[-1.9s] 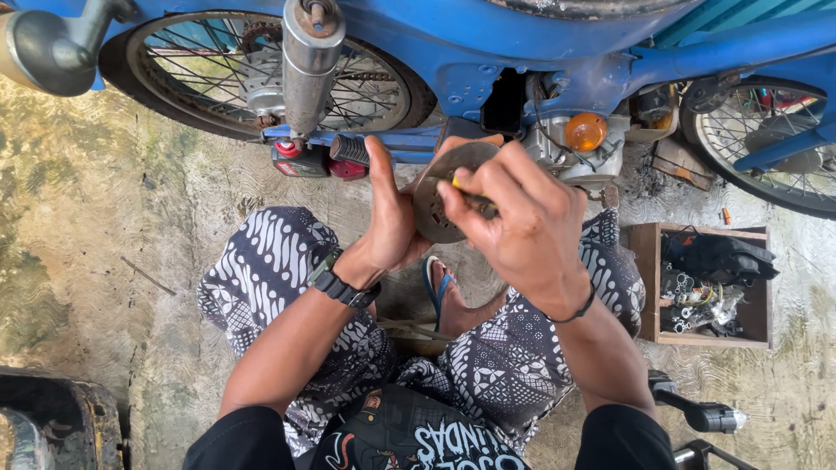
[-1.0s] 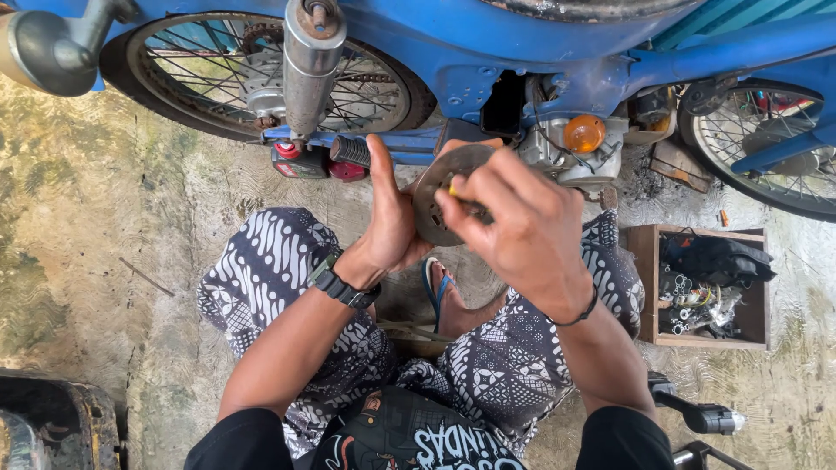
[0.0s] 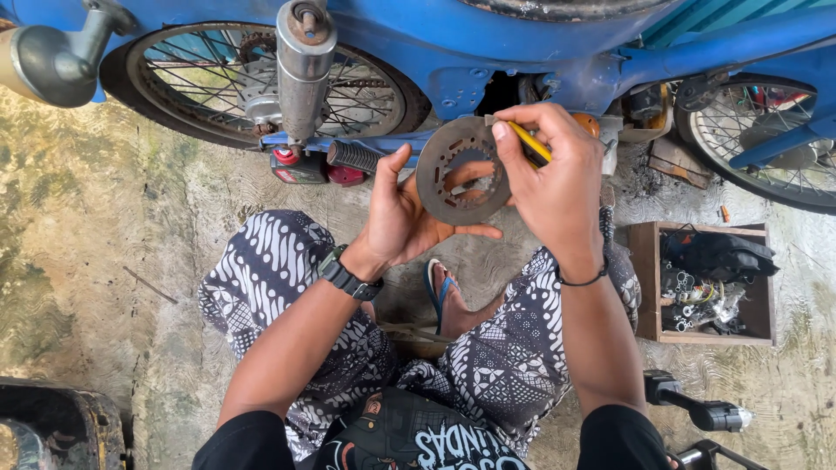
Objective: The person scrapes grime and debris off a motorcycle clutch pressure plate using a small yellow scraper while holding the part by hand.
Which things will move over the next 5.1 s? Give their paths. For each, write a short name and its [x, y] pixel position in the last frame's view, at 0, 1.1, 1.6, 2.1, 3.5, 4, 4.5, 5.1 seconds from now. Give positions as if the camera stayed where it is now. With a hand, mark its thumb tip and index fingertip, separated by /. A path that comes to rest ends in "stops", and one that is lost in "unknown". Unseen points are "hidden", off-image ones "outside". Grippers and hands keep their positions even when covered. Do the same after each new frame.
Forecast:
ring-shaped metal clutch plate: [465, 171] [453, 186] [454, 187] [451, 185] [448, 187] [447, 187] stops
yellow utility knife scraper: [528, 142] [482, 195] [489, 187] [490, 179] [478, 186] [470, 192] [477, 188] [464, 193]
left hand: [403, 145]/[485, 144] [415, 152]/[480, 140] [421, 158]/[478, 144] [416, 153]/[474, 150] [416, 154]/[467, 152] [413, 155]/[463, 142] [413, 152]/[470, 146] [408, 156]/[462, 138]
right hand: [504, 122]/[501, 119] [452, 170]/[464, 180] [464, 161]/[470, 167] [460, 159]/[473, 162] [449, 160]/[459, 168] [435, 172]/[451, 174] [450, 164]/[459, 171] [434, 173]/[448, 175]

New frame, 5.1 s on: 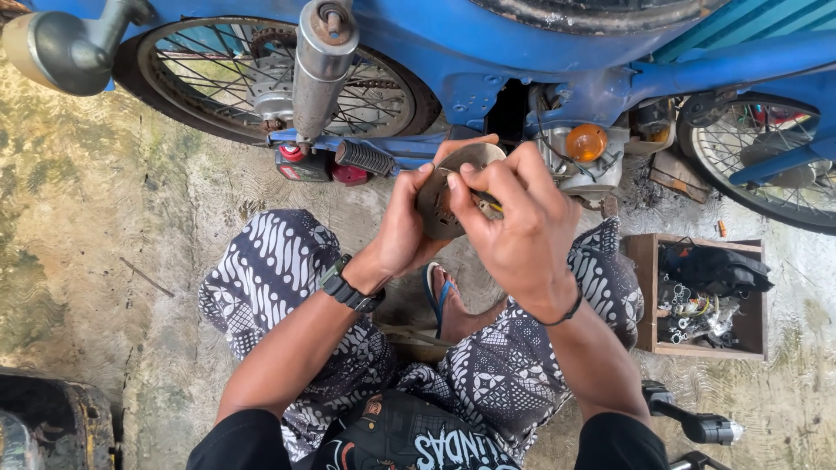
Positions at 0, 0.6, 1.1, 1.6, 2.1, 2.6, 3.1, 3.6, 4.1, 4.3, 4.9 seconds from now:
ring-shaped metal clutch plate: [460, 191] [457, 189] [411, 152] [411, 154] [418, 173] [420, 229] [456, 307] [474, 334] [473, 365] [473, 351] [485, 301]
yellow utility knife scraper: [486, 200] [490, 198] [502, 162] [492, 158] [482, 215] [493, 267] [500, 323] [517, 358] [512, 370] [513, 348] [513, 315]
left hand: [429, 160]/[483, 144] [422, 156]/[479, 139] [353, 137]/[414, 102] [352, 130]/[424, 107] [374, 155]/[432, 125] [366, 217]/[430, 173] [403, 283]/[472, 261] [427, 317]/[501, 277] [425, 327]/[495, 336] [423, 312]/[492, 326] [443, 278]/[507, 251]
right hand: [457, 179]/[470, 181] [453, 175]/[470, 179] [487, 174]/[499, 128] [480, 163]/[493, 144] [477, 230]/[466, 206] [474, 275]/[481, 252] [489, 325]/[503, 295] [509, 358]/[519, 338] [506, 369]/[511, 351] [505, 345]/[510, 333] [506, 315]/[511, 303]

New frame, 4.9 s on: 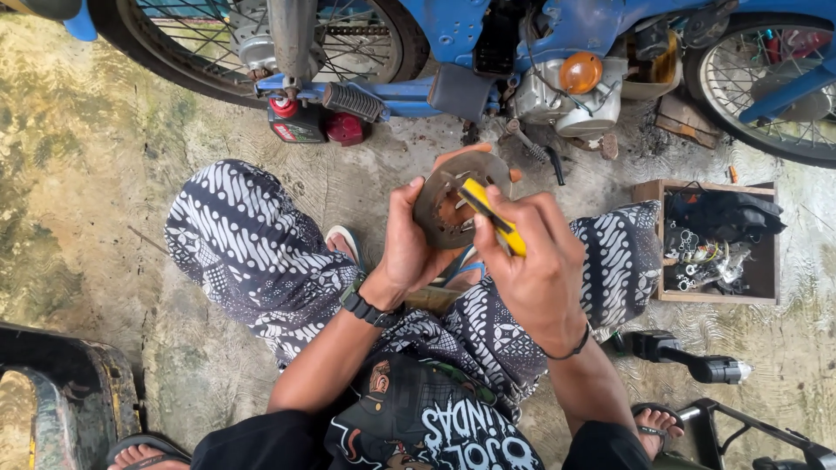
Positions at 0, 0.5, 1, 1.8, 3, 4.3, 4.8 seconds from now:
ring-shaped metal clutch plate: [461, 200] [469, 169] [476, 154] [483, 128] [481, 83] [465, 93] [462, 96]
yellow utility knife scraper: [491, 214] [491, 185] [500, 176] [520, 146] [524, 86] [502, 92] [497, 93]
left hand: [416, 176]/[482, 148] [427, 137]/[490, 116] [441, 121]/[507, 95] [449, 93]/[520, 68] [445, 56]/[503, 38] [426, 64]/[485, 45] [427, 67]/[486, 47]
right hand: [483, 214]/[489, 202] [482, 185]/[491, 167] [489, 180]/[500, 158] [509, 147]/[526, 126] [513, 87]/[530, 83] [496, 95]/[501, 77] [493, 91]/[495, 78]

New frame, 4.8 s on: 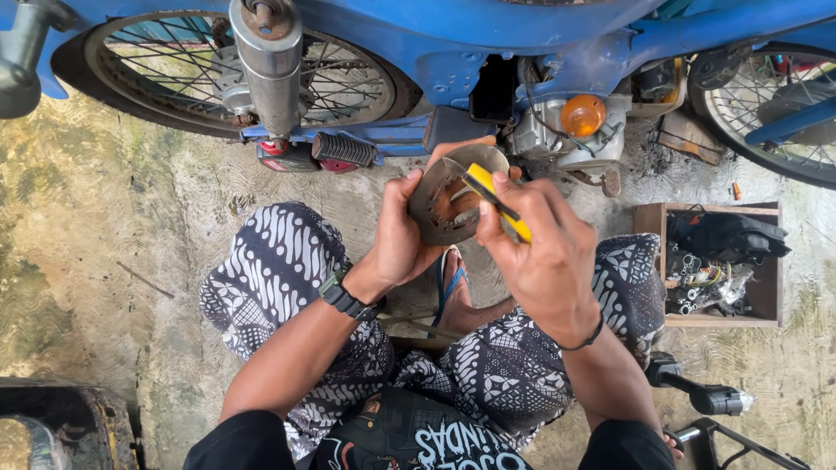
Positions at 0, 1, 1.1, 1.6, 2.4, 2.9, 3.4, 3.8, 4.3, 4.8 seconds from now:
yellow utility knife scraper: [496, 201] [492, 206] [477, 215] [481, 212] [488, 205] [492, 205] [498, 198] [472, 213] [487, 198] [486, 197]
left hand: [420, 169]/[484, 140] [416, 168]/[481, 143] [418, 171]/[482, 140] [412, 167]/[480, 140] [402, 174]/[472, 127] [401, 174]/[468, 124] [401, 178]/[466, 127] [397, 176]/[463, 125] [400, 180]/[466, 128] [400, 181]/[462, 133]
right hand: [492, 199]/[494, 184] [484, 206]/[486, 192] [466, 221]/[475, 200] [478, 218]/[481, 200] [484, 211]/[490, 196] [484, 207]/[493, 193] [488, 199]/[501, 182] [462, 215]/[473, 194] [483, 206]/[489, 188] [482, 205]/[488, 191]

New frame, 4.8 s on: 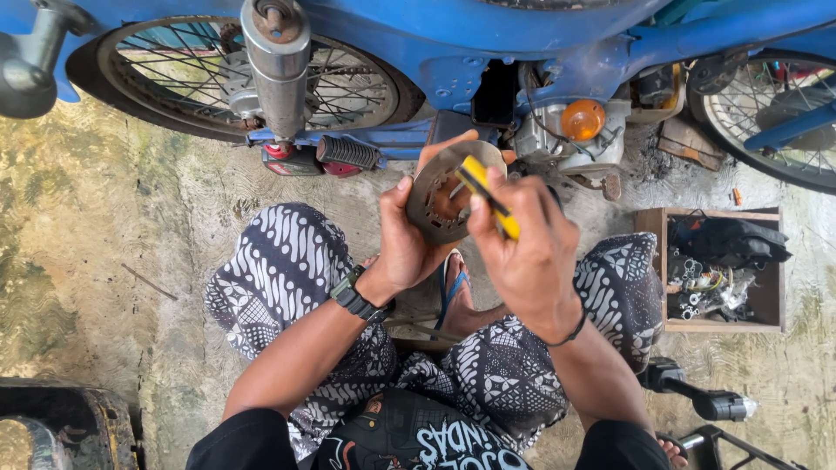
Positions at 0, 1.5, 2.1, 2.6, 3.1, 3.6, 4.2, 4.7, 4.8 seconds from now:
ring-shaped metal clutch plate: [455, 191] [449, 191] [447, 186] [445, 184] [444, 172] [444, 187] [426, 221] [437, 204] [438, 200]
yellow utility knife scraper: [487, 196] [487, 196] [496, 195] [483, 199] [513, 178] [506, 190] [476, 221] [477, 201] [466, 207]
left hand: [404, 179]/[464, 134] [397, 181]/[462, 135] [389, 182]/[451, 127] [387, 183]/[444, 125] [368, 162]/[444, 127] [434, 164]/[444, 160] [386, 145]/[426, 207] [403, 178]/[454, 170] [401, 172]/[454, 165]
right hand: [484, 203]/[489, 190] [480, 200]/[488, 183] [490, 196]/[499, 182] [478, 204]/[487, 189] [494, 177]/[512, 152] [484, 190]/[504, 169] [456, 224]/[469, 206] [467, 203]/[474, 178] [457, 211]/[460, 181]

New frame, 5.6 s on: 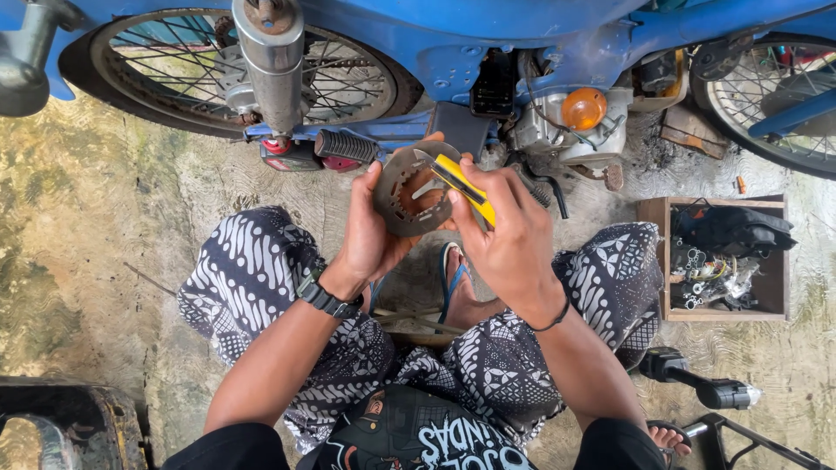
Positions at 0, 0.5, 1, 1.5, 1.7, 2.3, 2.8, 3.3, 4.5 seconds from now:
ring-shaped metal clutch plate: [419, 188] [386, 167] [373, 166] [374, 166] [373, 166] [387, 166] [393, 165] [385, 164] [418, 172]
yellow utility knife scraper: [465, 188] [514, 108] [504, 99] [503, 98] [524, 87] [572, 129] [495, 181] [473, 179] [439, 191]
left hand: [372, 163]/[432, 140] [336, 147]/[394, 111] [320, 147]/[379, 110] [323, 147]/[381, 108] [319, 148]/[378, 109] [337, 150]/[396, 114] [350, 149]/[403, 114] [342, 145]/[391, 112] [372, 164]/[422, 125]
right hand: [454, 192]/[461, 171] [509, 120]/[517, 118] [506, 116]/[513, 101] [505, 115]/[512, 101] [518, 104]/[519, 96] [557, 135]/[574, 137] [484, 193]/[499, 182] [465, 184]/[471, 173] [429, 195]/[433, 183]

